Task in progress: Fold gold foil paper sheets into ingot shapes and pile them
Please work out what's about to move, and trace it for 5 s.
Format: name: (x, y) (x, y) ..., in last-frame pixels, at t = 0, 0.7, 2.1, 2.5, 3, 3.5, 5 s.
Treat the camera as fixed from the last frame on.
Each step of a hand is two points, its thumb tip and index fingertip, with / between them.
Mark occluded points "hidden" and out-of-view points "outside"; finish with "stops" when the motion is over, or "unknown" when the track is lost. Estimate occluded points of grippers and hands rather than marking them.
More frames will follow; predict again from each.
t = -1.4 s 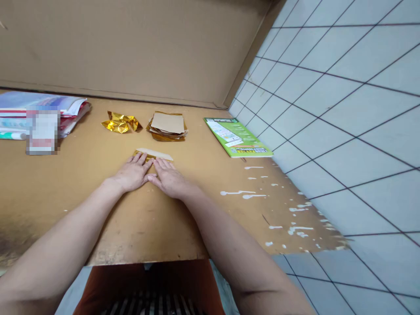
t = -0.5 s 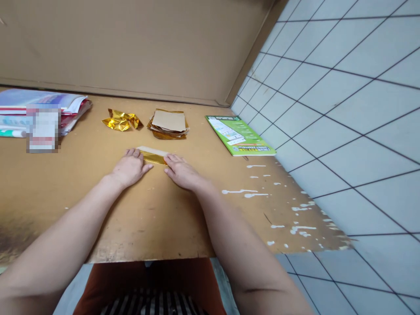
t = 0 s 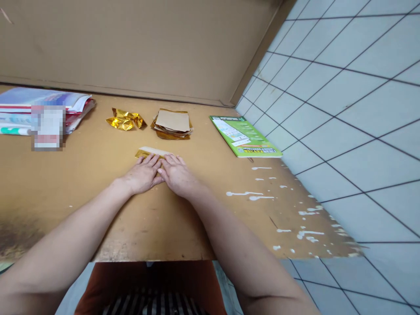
left hand: (164, 177)/(163, 160) (158, 174)/(148, 155) (159, 176)/(151, 158) (154, 173)/(145, 156) (160, 175)/(158, 159) (157, 176)/(160, 160) (154, 167)/(151, 167)
right hand: (156, 168)/(157, 160) (163, 165)/(161, 161) (153, 170)/(159, 158) (164, 165)/(162, 158) (166, 166)/(163, 159) (151, 171)/(155, 159) (167, 162)/(163, 163)

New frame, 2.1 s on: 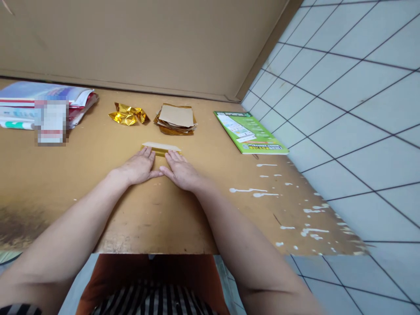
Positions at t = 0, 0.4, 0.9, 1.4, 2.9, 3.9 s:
left hand: (162, 171)/(154, 153) (157, 169)/(148, 152) (163, 170)/(161, 155) (160, 171)/(163, 156) (158, 163)/(154, 162) (157, 165)/(159, 159)
right hand: (156, 165)/(162, 153) (167, 160)/(166, 154) (169, 162)/(167, 155) (154, 167)/(158, 155) (171, 158)/(166, 158) (154, 164)/(155, 156)

